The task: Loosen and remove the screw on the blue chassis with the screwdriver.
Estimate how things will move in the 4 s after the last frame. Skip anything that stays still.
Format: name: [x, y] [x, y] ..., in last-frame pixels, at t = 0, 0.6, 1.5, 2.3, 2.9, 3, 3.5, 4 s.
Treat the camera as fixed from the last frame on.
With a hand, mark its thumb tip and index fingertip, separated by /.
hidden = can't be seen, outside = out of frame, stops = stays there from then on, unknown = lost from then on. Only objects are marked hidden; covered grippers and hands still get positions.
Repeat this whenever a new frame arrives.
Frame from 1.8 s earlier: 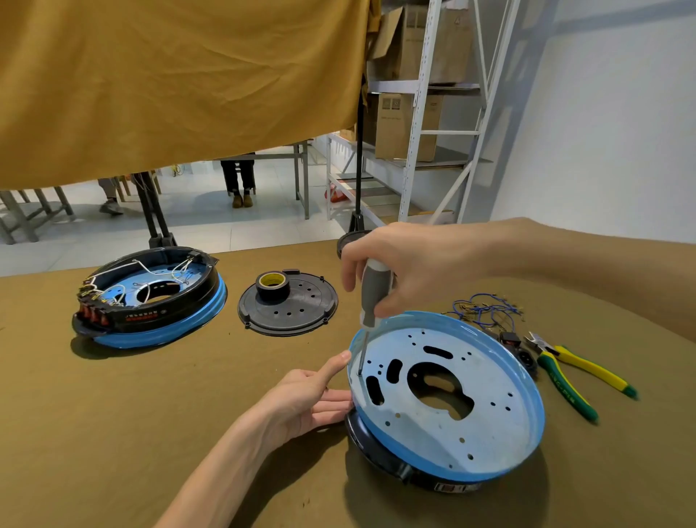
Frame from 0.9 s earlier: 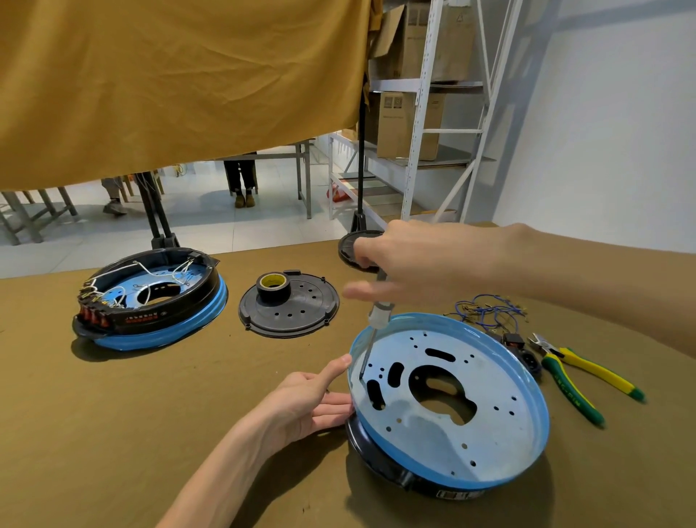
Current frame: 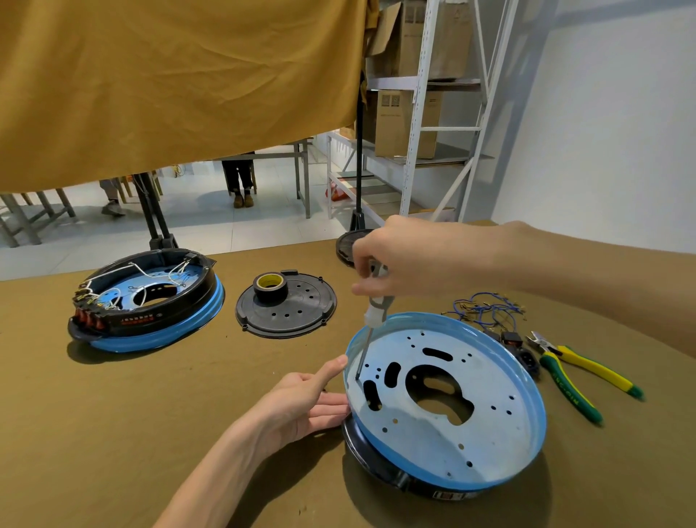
grey and white screwdriver: [374, 316] [363, 318] [421, 261] [430, 253] [389, 258] [379, 258] [369, 259] [366, 275]
round blue and black chassis without wires: [444, 402] [444, 401] [433, 375] [416, 366] [405, 367] stops
long metal screw: [358, 379] [357, 378] [362, 321] [358, 306] [340, 316] [336, 317] [335, 322] [335, 328]
left hand: [355, 360]/[328, 378] [353, 357]/[327, 377] [345, 364]/[352, 361] [330, 340]/[345, 336] [322, 350]/[337, 345] [322, 351]/[337, 348] [325, 361]/[336, 359] [328, 368]/[340, 366]
right hand: [351, 285]/[366, 274] [359, 315]/[343, 286] [417, 227]/[434, 222] [438, 243]/[446, 215] [384, 213]/[405, 220] [386, 235]/[388, 217] [354, 230]/[368, 208] [374, 265]/[363, 247]

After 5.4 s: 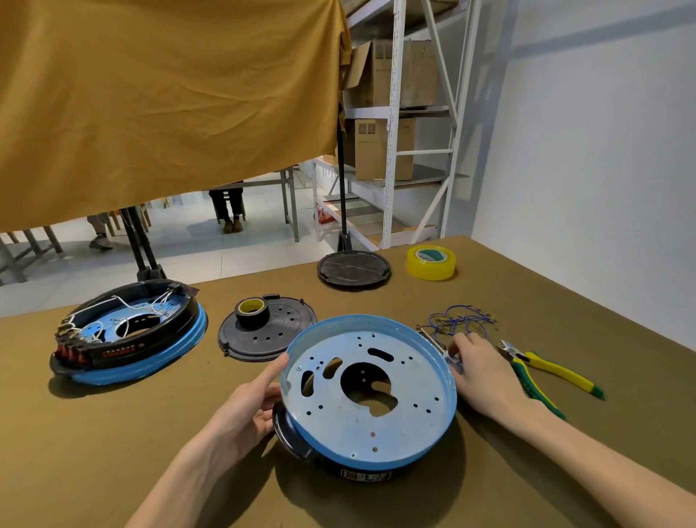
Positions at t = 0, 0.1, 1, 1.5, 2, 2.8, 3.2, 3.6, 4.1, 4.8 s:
round blue and black chassis without wires: [367, 394] [366, 395] [368, 401] [370, 387] [369, 352] [409, 359] [405, 358] [388, 335] [366, 341] [346, 352]
left hand: [291, 358]/[302, 387] [291, 359]/[300, 384] [294, 365]/[302, 387] [300, 343]/[308, 353] [360, 301]/[346, 271] [438, 320]/[431, 293] [402, 290]/[403, 271] [361, 303]/[363, 289] [325, 313]/[333, 316] [288, 365]/[299, 358]
right hand: [444, 359]/[450, 352] [450, 342]/[454, 344] [293, 368]/[288, 370] [299, 334]/[301, 337] [385, 294]/[371, 290] [444, 311]/[435, 316] [430, 304]/[424, 308] [394, 282]/[392, 286] [360, 291]/[359, 294] [302, 336]/[323, 350]

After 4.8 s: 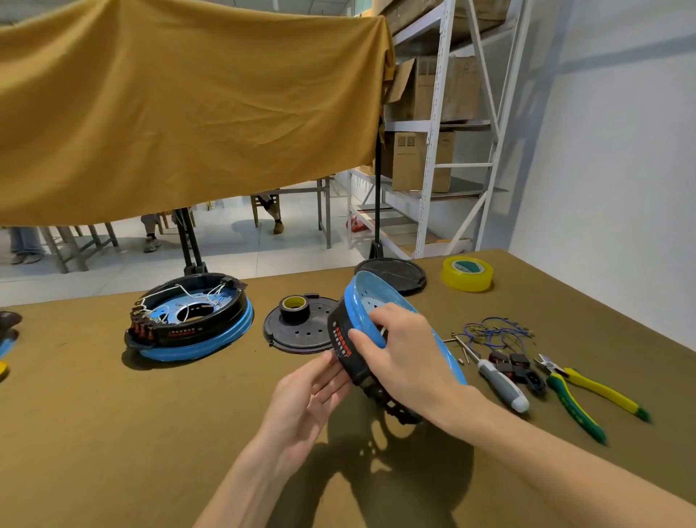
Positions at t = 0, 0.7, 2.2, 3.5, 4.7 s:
round blue and black chassis without wires: [389, 346] [434, 279] [371, 364] [381, 346] [386, 306]
left hand: [335, 354]/[344, 350] [403, 375]/[400, 372] [321, 371]/[330, 391] [331, 360]/[322, 350] [368, 362]/[337, 317]
right hand: [350, 327]/[369, 342] [419, 257]/[426, 263] [322, 405]/[331, 399] [331, 377]/[340, 378] [361, 360]/[352, 347]

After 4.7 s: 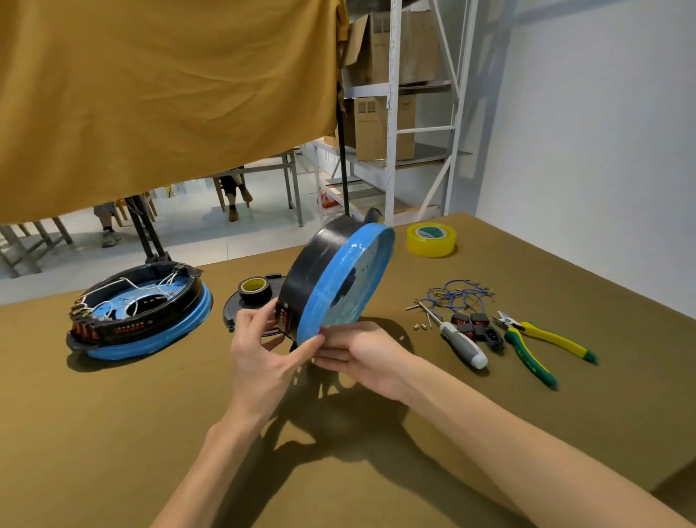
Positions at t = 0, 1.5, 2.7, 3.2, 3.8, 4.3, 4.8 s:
grey and white screwdriver: [447, 329] [447, 329] [436, 303] [392, 308] [407, 315] [377, 290] [323, 284]
round blue and black chassis without wires: [337, 279] [327, 287] [319, 337] [320, 347] [324, 342] [325, 329] [338, 346]
long metal screw: hidden [358, 329] [407, 334] hidden hidden hidden hidden
left hand: [320, 338]/[286, 295] [299, 327]/[271, 309] [271, 350]/[261, 354] [276, 353]/[270, 343] [290, 368]/[274, 357] [267, 352]/[265, 357] [267, 344]/[270, 372]
right hand: [316, 336]/[308, 324] [360, 332]/[363, 334] [437, 297]/[436, 299] [378, 317]/[389, 315] [395, 340]/[396, 324] [373, 308]/[388, 288] [333, 280]/[349, 253]

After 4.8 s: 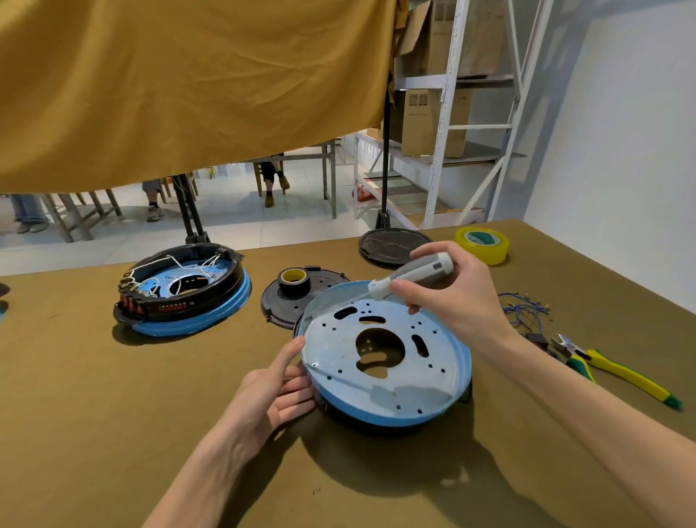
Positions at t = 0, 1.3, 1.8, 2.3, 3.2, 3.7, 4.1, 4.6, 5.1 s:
grey and white screwdriver: [382, 287] [351, 306] [345, 304] [345, 310] [339, 317] [336, 319] [337, 314] [348, 308] [337, 313]
round blue and black chassis without wires: [383, 353] [395, 363] [403, 354] [408, 370] stops
left hand: [311, 343]/[308, 370] [322, 354]/[322, 383] [335, 353]/[331, 375] [333, 360]/[333, 383] [336, 364]/[335, 391] stops
right hand: [391, 284]/[410, 256] [344, 284]/[356, 251] [319, 259]/[348, 248] [329, 280]/[330, 260] [341, 310]/[323, 274] [313, 304]/[324, 273] [309, 297]/[327, 270] [316, 276]/[353, 259] [324, 297]/[325, 281]

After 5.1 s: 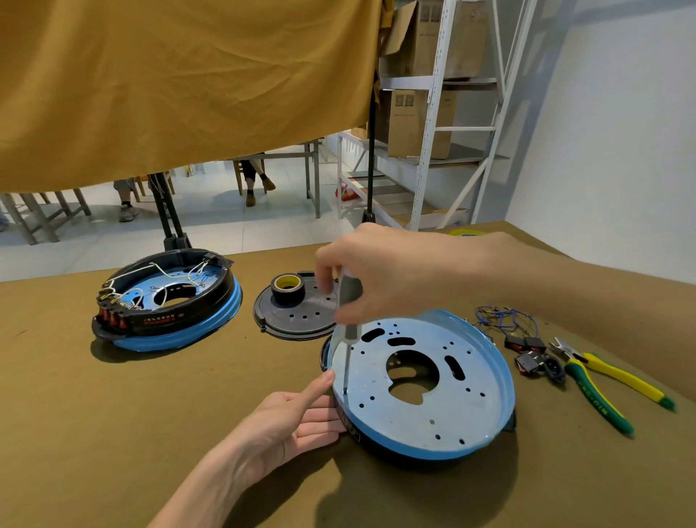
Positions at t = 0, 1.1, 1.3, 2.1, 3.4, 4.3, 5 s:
right hand: [334, 311]/[334, 294] [337, 305]/[340, 286] [324, 309]/[334, 279] [325, 302]/[336, 273] [348, 318]/[323, 288] [327, 311]/[352, 290] [344, 333]/[328, 297]

